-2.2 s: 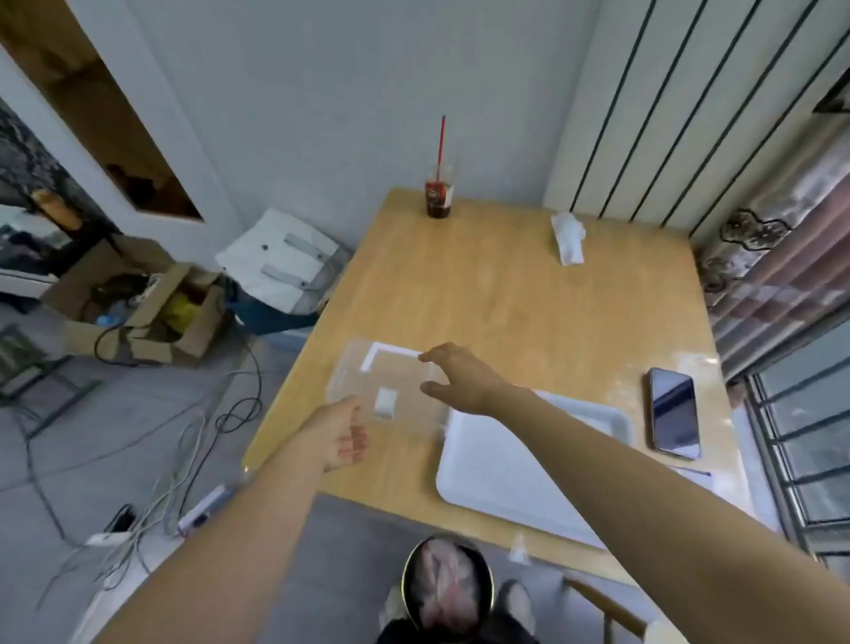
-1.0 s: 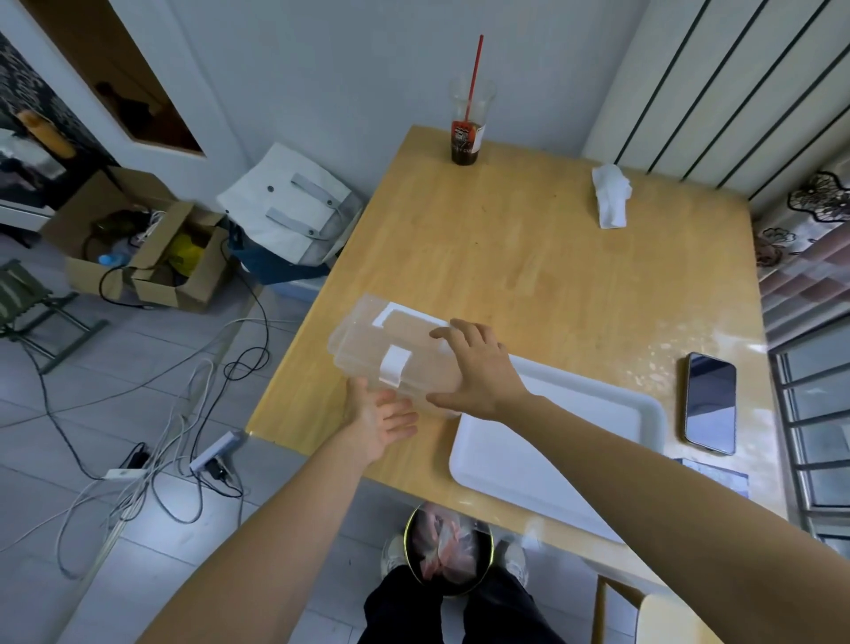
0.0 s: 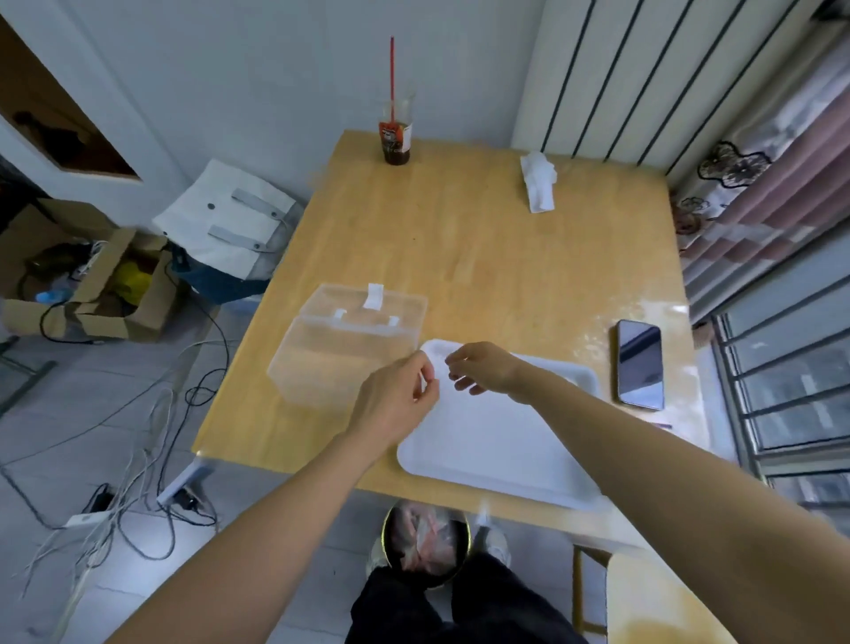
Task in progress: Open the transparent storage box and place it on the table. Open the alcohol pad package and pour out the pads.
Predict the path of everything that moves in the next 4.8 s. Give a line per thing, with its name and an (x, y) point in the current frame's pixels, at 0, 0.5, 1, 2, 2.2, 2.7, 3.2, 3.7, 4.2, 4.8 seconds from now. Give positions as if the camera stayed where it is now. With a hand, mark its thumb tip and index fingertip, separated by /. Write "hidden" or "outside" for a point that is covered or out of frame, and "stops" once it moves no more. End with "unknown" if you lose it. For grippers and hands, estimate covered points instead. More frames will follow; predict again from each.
blue and white alcohol pad carton: (651, 457) (649, 467) (654, 429) (530, 433) (526, 432) (517, 431) (508, 428) (497, 391) (492, 379) (508, 360)
left hand: (432, 378)/(427, 382) (509, 435)/(497, 422) (571, 410)/(556, 404) (524, 409)/(502, 408) (512, 415)/(507, 405) (510, 424)/(502, 391) (511, 433)/(496, 382) (479, 383)/(465, 388) (503, 364)/(457, 333) (463, 337)/(463, 329)
right hand: (452, 366)/(447, 368) (616, 446)/(627, 408) (637, 421)/(635, 391) (535, 389)/(539, 395) (569, 360)/(567, 372) (546, 398)/(542, 388) (530, 402)/(522, 399) (537, 398)/(541, 405) (572, 421)/(570, 432) (500, 395)/(536, 338)

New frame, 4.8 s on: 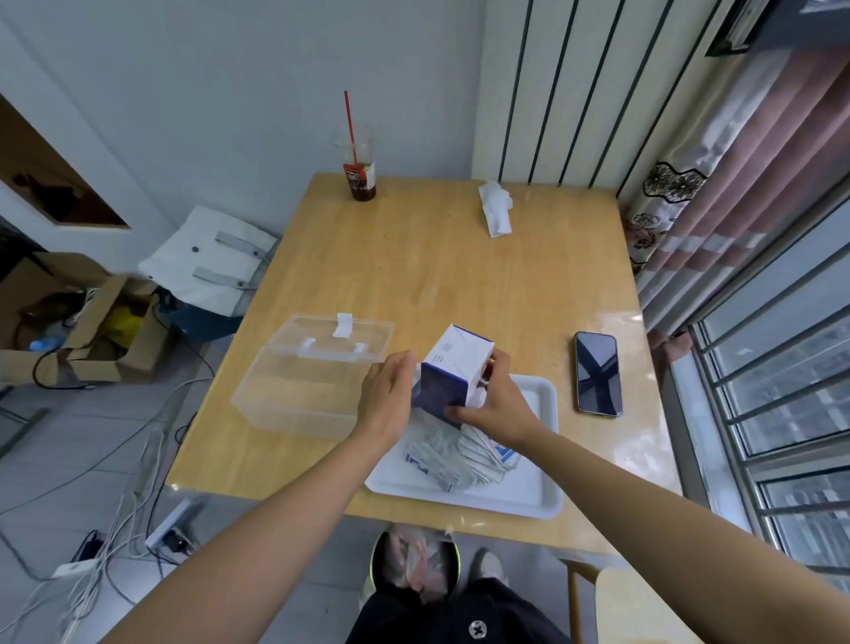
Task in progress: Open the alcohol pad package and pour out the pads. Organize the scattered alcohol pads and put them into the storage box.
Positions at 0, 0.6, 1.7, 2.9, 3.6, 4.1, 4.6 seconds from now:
blue and white alcohol pad carton: (454, 373) (438, 347) (478, 312) stops
large pile of alcohol pad sachets: (462, 455) (462, 455) (462, 455) (499, 405) (514, 397) stops
small stack of alcohol pad sachets: hidden hidden hidden hidden (459, 429) (489, 418) (461, 422)
left hand: (406, 354)/(410, 348) (427, 337)/(435, 349) (430, 391)/(433, 393) (425, 445)/(422, 439) (436, 416)/(444, 410) (432, 397)/(426, 389) (444, 406)/(454, 402)
right hand: (446, 407)/(480, 351) (492, 308)/(456, 330) (511, 327)/(524, 312) (483, 418)/(499, 421) (452, 410)/(454, 427) (487, 402)/(480, 406) (461, 402)/(460, 414)

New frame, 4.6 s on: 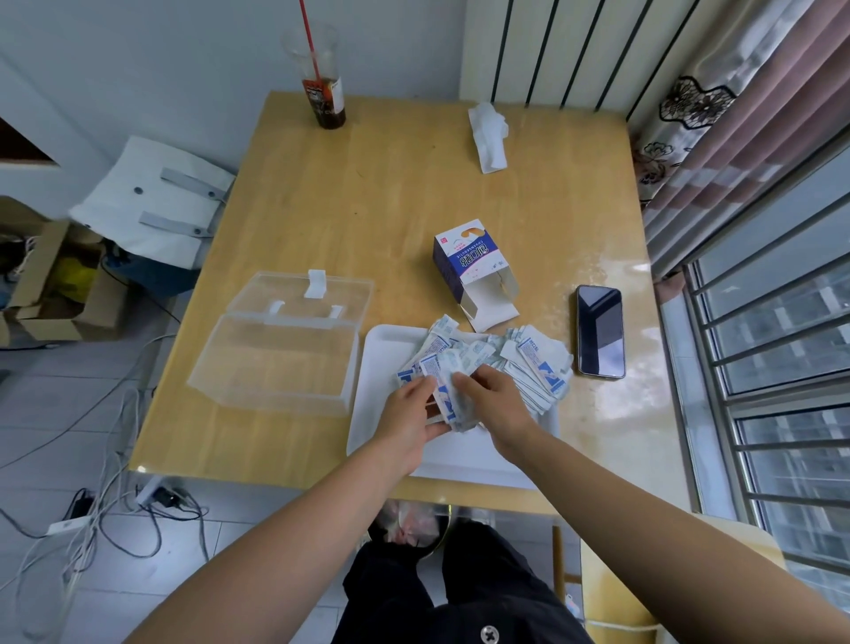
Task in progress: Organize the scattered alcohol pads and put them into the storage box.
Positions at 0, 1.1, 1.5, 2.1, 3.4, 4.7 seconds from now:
left hand: (434, 380)/(444, 373) (421, 383)/(425, 390) (442, 400)/(448, 382) (451, 404)/(452, 385) (449, 406)/(455, 415) (386, 404)/(387, 394)
right hand: (453, 374)/(452, 387) (467, 386)/(463, 391) (458, 394)/(461, 398) (467, 390)/(479, 405) (466, 405)/(462, 412) (470, 400)/(477, 411)

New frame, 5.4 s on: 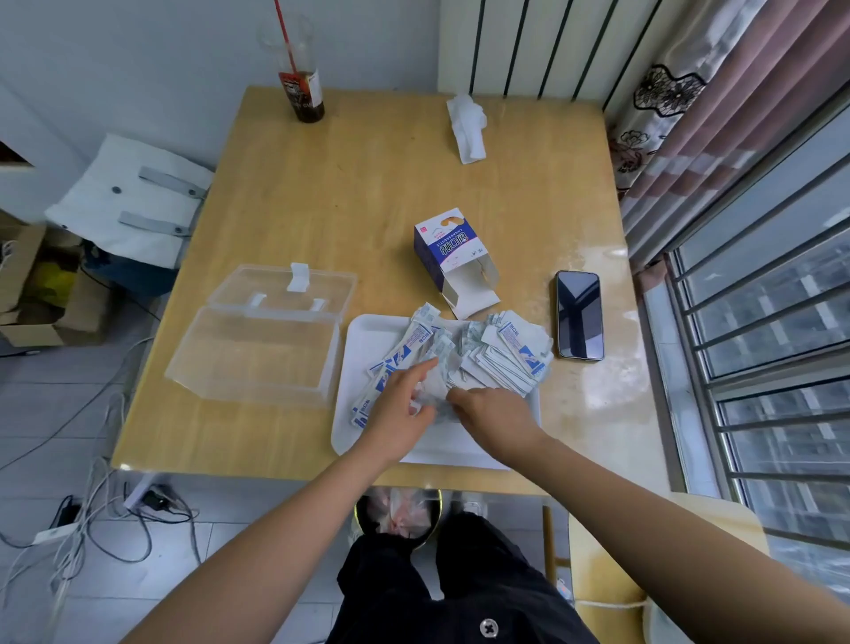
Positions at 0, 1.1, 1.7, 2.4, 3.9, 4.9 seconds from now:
transparent plastic storage box: (264, 336) (264, 336) (264, 336) (264, 336) (266, 360) (284, 368)
small stack of alcohol pad sachets: (442, 397) (452, 427) (451, 435) (447, 417) (288, 393) (245, 438)
left hand: (427, 404)/(439, 361) (435, 432)/(435, 412) (433, 437)/(439, 418) (434, 410)/(431, 415) (219, 405)/(218, 389) (191, 413)/(189, 407)
right hand: (460, 407)/(462, 408) (475, 438)/(470, 428) (476, 436)/(467, 429) (466, 421)/(462, 421) (306, 382)/(311, 394) (266, 423)/(254, 422)

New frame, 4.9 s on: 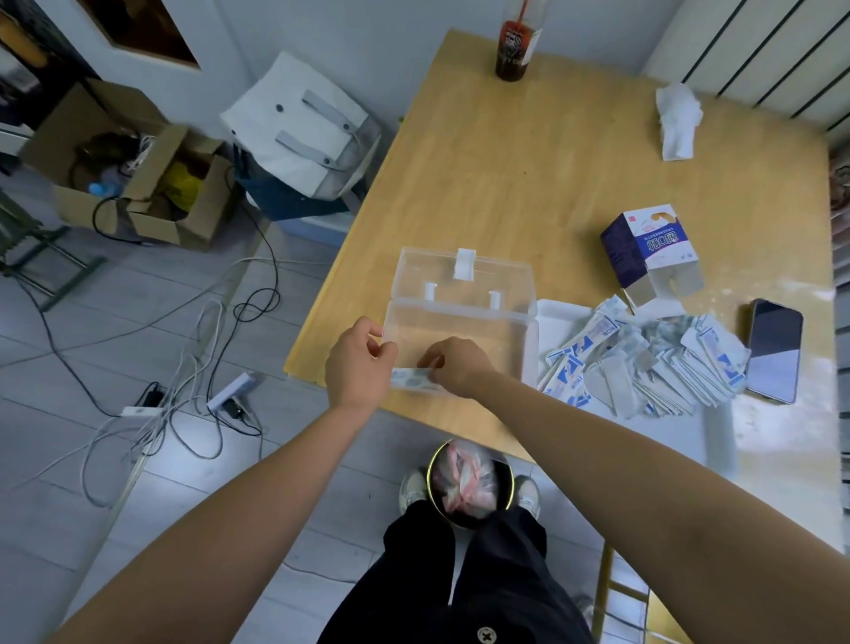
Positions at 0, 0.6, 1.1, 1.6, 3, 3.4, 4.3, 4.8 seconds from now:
small stack of alcohol pad sachets: (563, 380) (563, 380) (563, 380) (563, 380) (572, 385) (585, 376) (594, 392) (603, 397)
left hand: (385, 342)/(382, 336) (384, 340)/(380, 330) (391, 338)/(378, 314) (565, 372)/(573, 374) (581, 386)/(581, 373) (604, 366)/(597, 371) (586, 389)/(581, 382) (592, 407)/(598, 387)
right hand: (438, 371)/(422, 367) (428, 379)/(442, 373) (437, 358)/(434, 355) (622, 375)/(609, 375) (596, 399)/(594, 396) (592, 382)/(616, 395) (623, 410)/(639, 416) (635, 414)/(656, 423)

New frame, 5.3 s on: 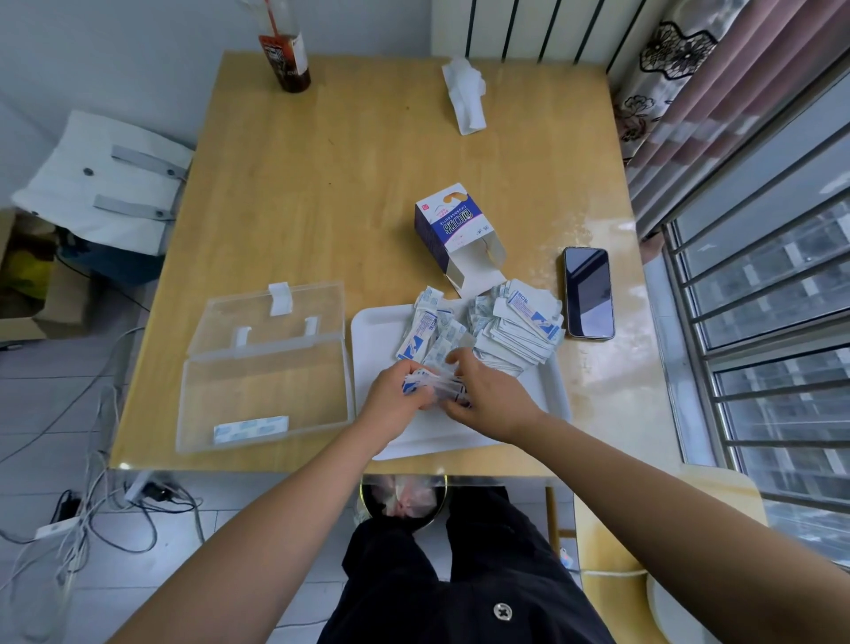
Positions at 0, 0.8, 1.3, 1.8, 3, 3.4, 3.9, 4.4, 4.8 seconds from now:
small stack of alcohol pad sachets: (436, 385) (438, 404) (439, 405) (435, 403) (374, 376) (287, 383) (291, 418) (297, 426) (302, 427)
left hand: (427, 391)/(432, 380) (413, 410)/(419, 394) (417, 407)/(420, 394) (427, 403)/(430, 395) (347, 332)/(337, 372) (260, 343)/(275, 385) (260, 401)/(276, 398) (256, 410)/(259, 423) (254, 414)/(254, 426)
right hand: (443, 397)/(451, 365) (459, 412)/(455, 398) (449, 413)/(452, 400) (450, 414)/(453, 400) (372, 372)/(368, 381) (296, 376)/(288, 382) (312, 400)/(313, 399) (322, 402)/(317, 398) (305, 402)/(304, 399)

